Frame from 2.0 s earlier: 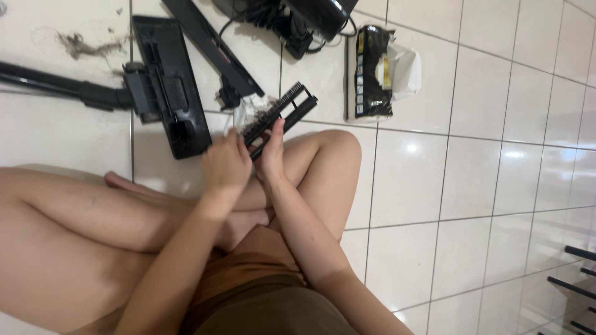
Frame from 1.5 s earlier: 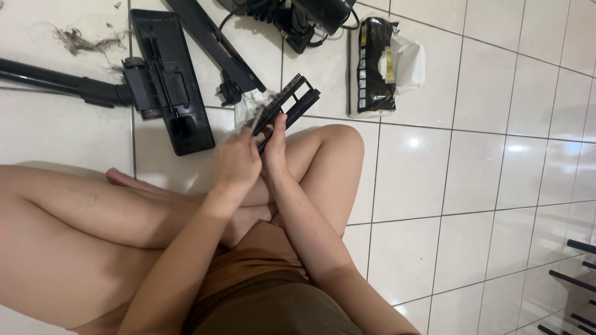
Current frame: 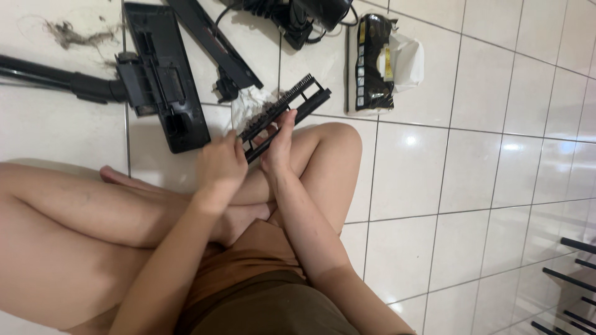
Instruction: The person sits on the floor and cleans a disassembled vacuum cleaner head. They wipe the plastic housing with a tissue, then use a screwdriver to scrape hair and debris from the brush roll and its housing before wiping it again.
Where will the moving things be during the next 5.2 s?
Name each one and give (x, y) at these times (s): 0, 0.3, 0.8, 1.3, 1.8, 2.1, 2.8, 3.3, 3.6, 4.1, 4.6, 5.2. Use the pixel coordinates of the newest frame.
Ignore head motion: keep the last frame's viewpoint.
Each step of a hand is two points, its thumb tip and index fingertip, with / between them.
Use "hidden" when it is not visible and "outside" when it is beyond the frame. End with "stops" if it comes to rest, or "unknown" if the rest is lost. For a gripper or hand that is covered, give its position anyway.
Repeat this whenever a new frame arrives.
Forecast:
black vacuum brush frame: (281, 118) (281, 116) (282, 117) (285, 113) (288, 117) (286, 115) (291, 116) (293, 114) (290, 114) (289, 118) (291, 114) (294, 116)
green-handled screwdriver: (237, 138) (239, 136) (243, 144) (244, 145) (234, 149) (234, 142) (234, 143) (239, 151) (238, 146) (231, 145) stops
left hand: (243, 143)/(241, 132) (243, 142)/(240, 138) (243, 150)/(241, 143) (245, 156)/(241, 150) (239, 156)/(236, 152) (239, 154)/(236, 149) (239, 156)/(235, 151) (242, 159)/(238, 152) (240, 155)/(236, 147) (237, 155)/(234, 148) (241, 157)/(237, 149) (235, 158)/(232, 153)
right hand: (296, 111)/(272, 110) (294, 112)/(270, 110) (297, 111)/(273, 107) (304, 108)/(279, 106) (304, 109)/(286, 101) (303, 108)/(284, 101) (311, 107)/(291, 100) (315, 106)/(292, 99) stops

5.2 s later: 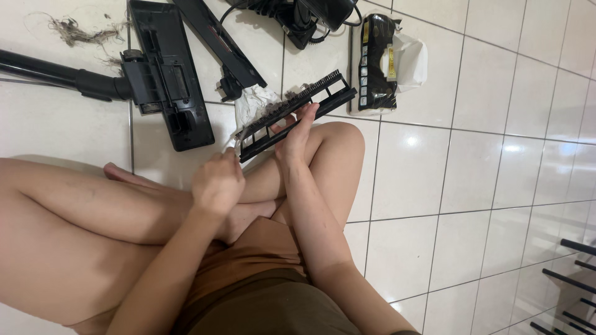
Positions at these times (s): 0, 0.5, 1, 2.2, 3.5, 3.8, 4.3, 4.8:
black vacuum brush frame: (294, 115) (294, 113) (293, 108) (297, 95) (322, 86) (317, 86) stops
green-handled screwdriver: (230, 148) (231, 146) (233, 144) (248, 116) (290, 108) (284, 106) (279, 101) (286, 108)
left hand: (235, 157)/(232, 152) (234, 159)/(231, 152) (236, 150)/(233, 145) (268, 133)/(254, 118) (288, 116)/(292, 102) (280, 117)/(283, 99) (280, 112)/(282, 96) (283, 117)/(282, 102)
right hand: (317, 105)/(294, 97) (317, 105)/(295, 97) (286, 120)/(298, 92) (296, 105)/(291, 101) (311, 98)/(309, 97) (302, 104)/(302, 100) (304, 100)/(307, 88) (303, 100)/(305, 89)

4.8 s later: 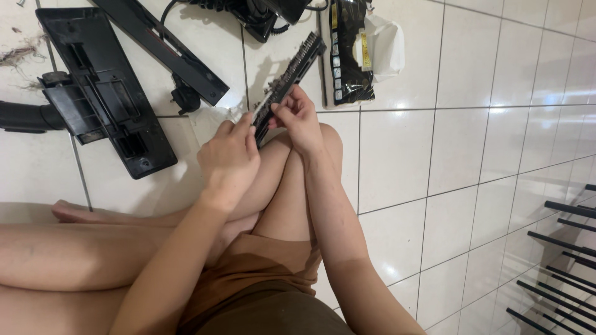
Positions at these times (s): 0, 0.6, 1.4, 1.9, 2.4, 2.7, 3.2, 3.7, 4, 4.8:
green-handled screwdriver: (252, 120) (250, 121) (245, 125) (250, 129) (248, 133) (238, 128) (246, 133) (243, 129) (246, 133) (235, 136)
left hand: (250, 131)/(248, 113) (244, 134)/(245, 121) (243, 135)/(240, 120) (246, 148)/(245, 135) (245, 150)/(242, 137) (237, 145)/(233, 131) (241, 150)/(239, 139) (241, 146)/(238, 131) (242, 147)/(239, 133) (235, 152)/(234, 136)
right hand: (273, 105)/(274, 92) (271, 109)/(271, 101) (271, 105)/(272, 97) (270, 107)/(274, 104) (272, 108)/(273, 103) (273, 107)/(271, 100) (276, 103)/(275, 90) (278, 100)/(275, 89) stops

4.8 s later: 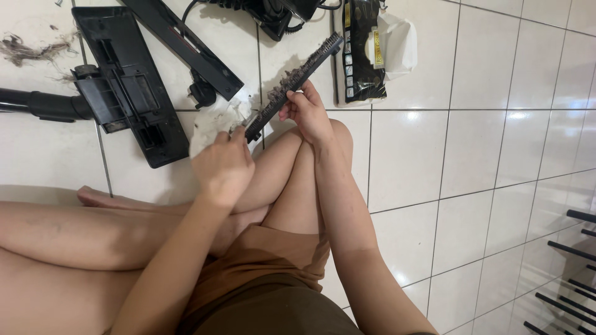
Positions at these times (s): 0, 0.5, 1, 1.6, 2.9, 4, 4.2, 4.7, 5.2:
black vacuum brush frame: (291, 87) (290, 87) (292, 87) (291, 84) (293, 79) (291, 77) stops
green-handled screwdriver: (243, 129) (238, 124) (252, 129) (250, 119) (259, 124) (258, 128) (249, 115) (254, 122) (257, 119)
left hand: (243, 144)/(242, 129) (239, 138)/(238, 126) (248, 142)/(250, 126) (247, 137)/(252, 118) (256, 131)/(256, 117) (260, 135)/(260, 124) (252, 123)/(250, 109) (255, 129)/(253, 115) (258, 129)/(256, 115)

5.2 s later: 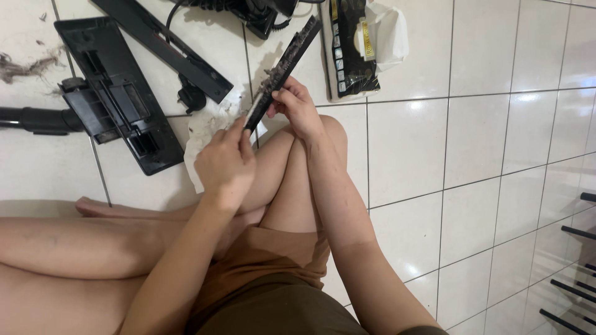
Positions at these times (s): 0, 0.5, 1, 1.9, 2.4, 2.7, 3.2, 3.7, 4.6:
green-handled screwdriver: (245, 125) (253, 123) (249, 114) (253, 120) (255, 115) (254, 115) (255, 111) (245, 111) (257, 115)
left hand: (246, 135)/(243, 120) (252, 132)/(250, 116) (249, 125)/(247, 110) (251, 127)/(250, 111) (252, 127)/(251, 112) (252, 127)/(250, 112) (251, 123)/(251, 108) (247, 122)/(246, 107) (253, 127)/(252, 111)
right hand: (276, 95)/(269, 87) (275, 95)/(267, 83) (274, 96)/(267, 87) (273, 97)/(267, 88) (271, 100)/(264, 87) (271, 98)/(266, 85) (268, 102)/(268, 83) stops

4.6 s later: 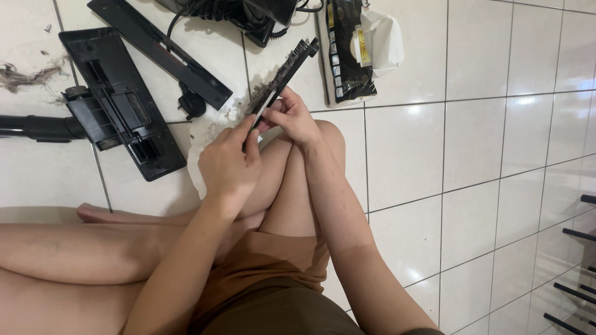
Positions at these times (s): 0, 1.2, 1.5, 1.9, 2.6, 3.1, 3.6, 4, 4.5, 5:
green-handled screwdriver: (255, 120) (250, 109) (257, 112) (259, 110) (251, 102) (262, 115) (258, 106) (252, 101) (192, 125) hidden
left hand: (252, 132)/(251, 116) (252, 123)/(250, 105) (255, 123)/(253, 106) (258, 125)/(257, 107) (254, 124)/(252, 103) (258, 124)/(255, 104) (257, 123)/(254, 102) (254, 117)/(252, 99) (195, 132)/(188, 123) (184, 167)/(175, 152)
right hand: (264, 111)/(261, 89) (263, 118)/(260, 103) (263, 117)/(259, 102) (263, 116)/(260, 101) (262, 120)/(256, 104) (262, 122)/(257, 106) (263, 124)/(257, 107) (262, 124)/(254, 106) (274, 106)/(271, 86) (287, 99)/(282, 86)

